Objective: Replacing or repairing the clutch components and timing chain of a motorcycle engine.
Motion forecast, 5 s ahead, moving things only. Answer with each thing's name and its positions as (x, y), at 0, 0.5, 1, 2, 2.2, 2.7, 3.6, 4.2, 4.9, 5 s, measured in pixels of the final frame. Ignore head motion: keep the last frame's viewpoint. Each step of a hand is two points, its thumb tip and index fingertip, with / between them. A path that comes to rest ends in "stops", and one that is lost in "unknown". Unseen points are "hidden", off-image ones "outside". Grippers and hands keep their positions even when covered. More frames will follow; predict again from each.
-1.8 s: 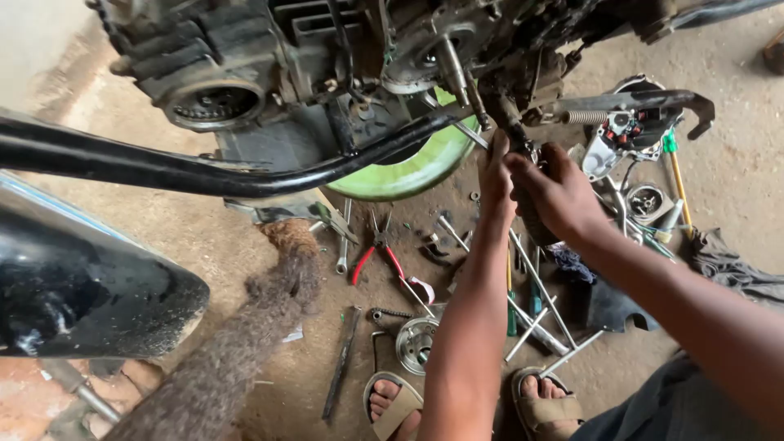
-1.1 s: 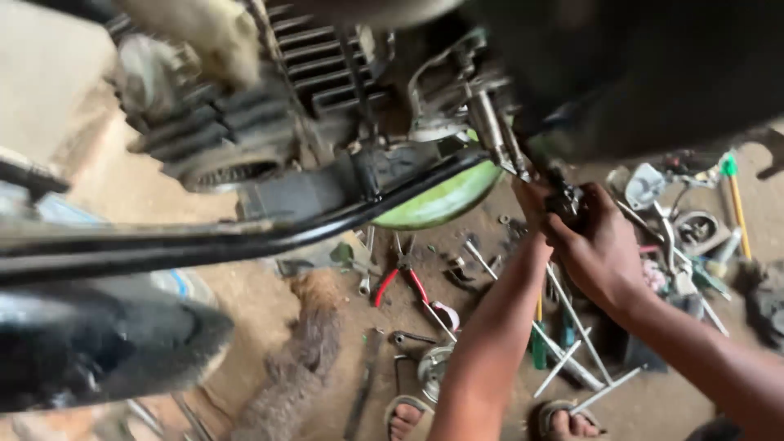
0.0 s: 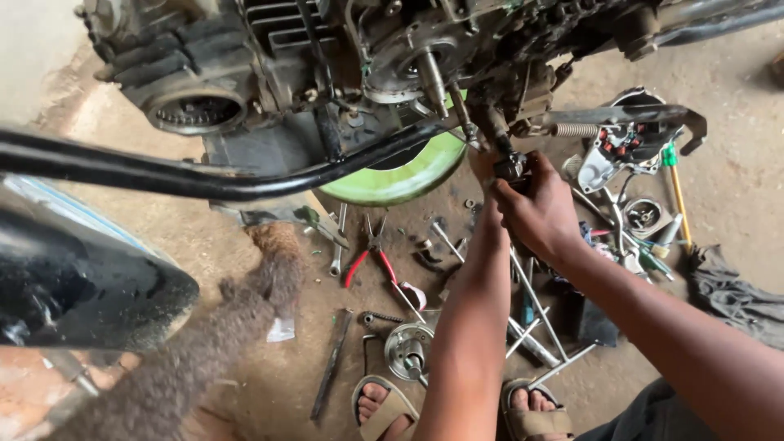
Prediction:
flat steel spanner: (463, 138) (450, 135) (447, 145) (443, 146) (433, 146) (443, 145) (442, 153) (442, 162) (440, 173) (440, 172)
left hand: (499, 129)/(502, 132) (478, 149)/(488, 151) (474, 162)/(492, 167) (463, 161)/(475, 163) (450, 168)/(456, 165) (464, 161)/(473, 163) (486, 165)/(472, 179) (490, 168)/(473, 182) (489, 187)/(471, 195) (490, 183)/(472, 194)
right hand: (495, 183)/(512, 169) (503, 184)/(524, 161) (505, 177)/(523, 161) (504, 172)/(527, 161) (505, 172)/(526, 161) (507, 173)/(526, 161) (503, 169)/(511, 162) (503, 187)/(516, 179) (500, 199)/(518, 173) (501, 201)/(517, 174)

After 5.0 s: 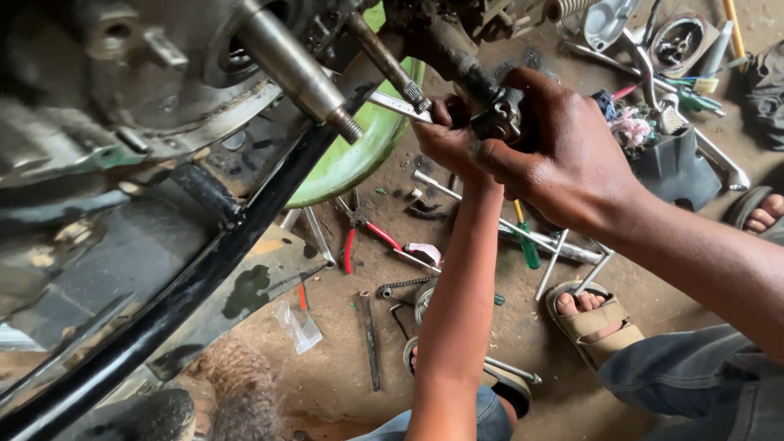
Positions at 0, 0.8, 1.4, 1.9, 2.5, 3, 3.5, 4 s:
flat steel spanner: (399, 107) (422, 108) (563, 221) stops
left hand: (470, 95)/(450, 117) (476, 133)/(471, 145) (535, 210)/(512, 209) outside outside outside outside outside
right hand: (490, 153)/(504, 90) (498, 141)/(508, 104) (486, 180)/(490, 129) (475, 176)/(529, 146) (473, 172)/(514, 106) unknown

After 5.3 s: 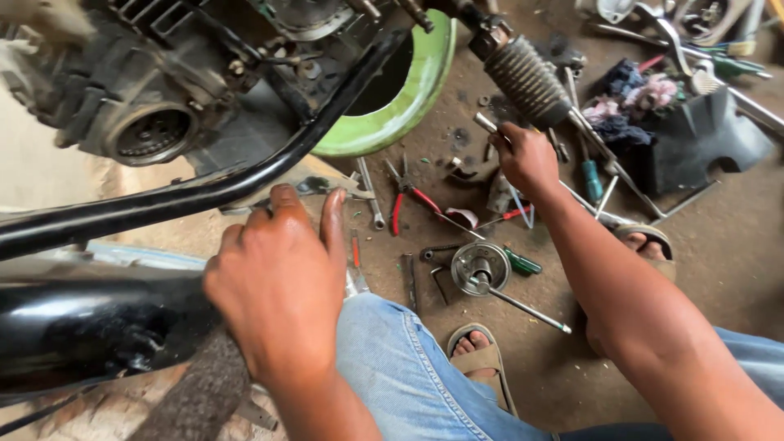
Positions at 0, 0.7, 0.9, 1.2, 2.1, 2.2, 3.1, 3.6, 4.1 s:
T-handle socket wrench: (545, 174) (432, 232) (384, 222) (364, 230) (380, 270) (373, 273) (362, 271) (352, 281) (338, 205)
left hand: (338, 195)/(287, 213) (390, 162)/(405, 157) (300, 153)/(330, 140) (260, 156)/(278, 120) (285, 149)/(331, 177) (288, 146)/(328, 175) (277, 151)/(315, 175) (279, 160)/(302, 157) (465, 393)/(503, 314)
right hand: (492, 141)/(501, 142) (400, 187)/(407, 178) (408, 243)/(417, 221) (441, 297)/(429, 247) (445, 291)/(429, 272) (461, 348)/(447, 320) (474, 338)/(491, 323) (400, 334)/(438, 328) (418, 329)/(420, 285)

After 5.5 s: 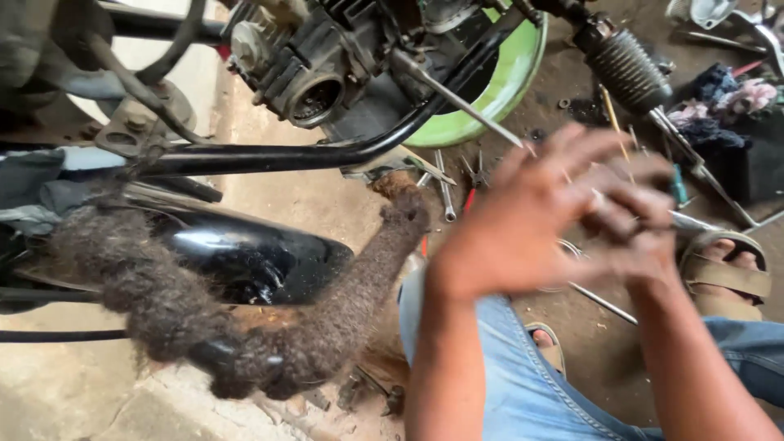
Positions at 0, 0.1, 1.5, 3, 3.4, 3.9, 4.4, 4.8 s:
T-handle socket wrench: (514, 140) (571, 148) (604, 165) stops
round metal flywheel rotor: (541, 275) (541, 275) (541, 275) (524, 275) (529, 272) (537, 264) stops
left hand: (645, 256)/(650, 157) (579, 113)/(565, 67) (335, 124)/(355, 108) (413, 106)/(432, 99) (434, 100)/(450, 95) (486, 220)/(486, 213) (481, 237)/(481, 236) (482, 244)/(481, 243)
right hand: (659, 200)/(643, 220) (661, 187)/(642, 213) (652, 215)/(650, 207) (511, 260)/(513, 251) (519, 253)/(517, 247) (546, 256)/(550, 235) (559, 262)/(558, 244) (554, 262)/(562, 247)

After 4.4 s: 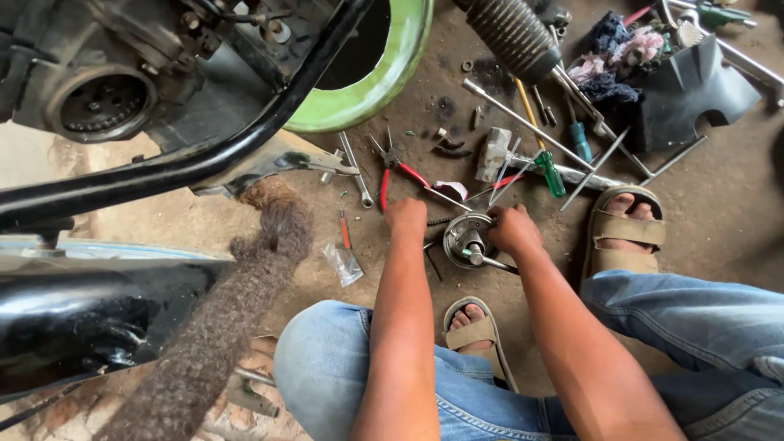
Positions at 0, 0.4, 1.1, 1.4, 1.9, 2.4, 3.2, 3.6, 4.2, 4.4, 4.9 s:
round metal flywheel rotor: (470, 241) (472, 242) (460, 251) (452, 263) (449, 276) (454, 275) (441, 278) (443, 256) (427, 262) (416, 259) (359, 297)
socket wrench with steel bar handle: (496, 263) (496, 263) (491, 281) (492, 306) (495, 295) (488, 267) (482, 264) (479, 267) (459, 284) (454, 280) (453, 288)
small dark timing chain: (437, 222) (436, 227) (437, 221) (441, 221) (430, 203) (423, 192) (407, 165) (398, 216) (419, 219) stops
left hand: (414, 216)/(415, 214) (415, 224)/(415, 222) (422, 230)/(408, 217) (426, 226)/(408, 211) (418, 209)/(405, 192) (393, 171)/(382, 162) (379, 149)/(377, 129) (393, 167)/(398, 159) (398, 207)/(403, 201) stops
right hand: (490, 235)/(489, 215) (483, 237)/(492, 219) (488, 246)/(487, 225) (486, 251)/(486, 230) (476, 245)/(461, 224) (459, 212)/(445, 189) (448, 201)/(438, 194) (446, 215)/(436, 204) (459, 247)/(455, 247) (458, 242)/(461, 249) (440, 229)/(460, 238)

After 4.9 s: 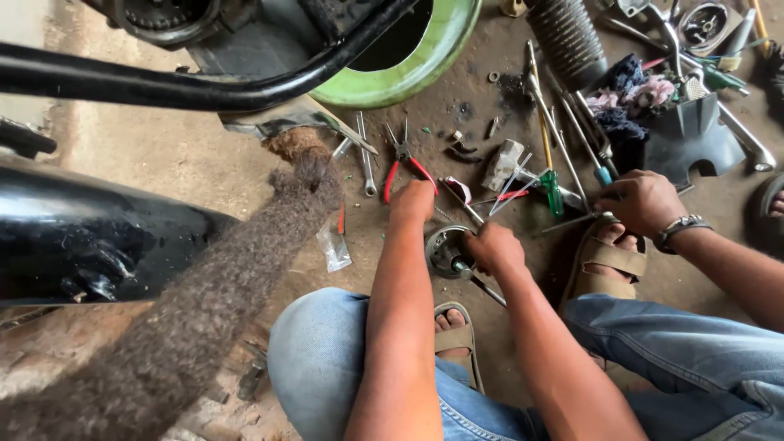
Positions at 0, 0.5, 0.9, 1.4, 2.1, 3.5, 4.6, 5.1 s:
socket wrench with steel bar handle: (483, 285) (483, 288) hidden hidden hidden (498, 267) (489, 257) (489, 257)
left hand: (421, 200)/(427, 195) (433, 211)/(441, 202) (439, 231)/(440, 213) (440, 225)/(443, 212) (436, 225)/(441, 215) (441, 226)/(443, 212) (444, 225)/(449, 207) (443, 218)/(449, 202)
right hand: (465, 232)/(481, 244) (437, 257)/(444, 261) (452, 262)/(456, 254) (446, 265)/(455, 252) (444, 258)/(452, 249) (477, 251)/(471, 240) (465, 247)/(444, 241) (465, 245)/(442, 242)

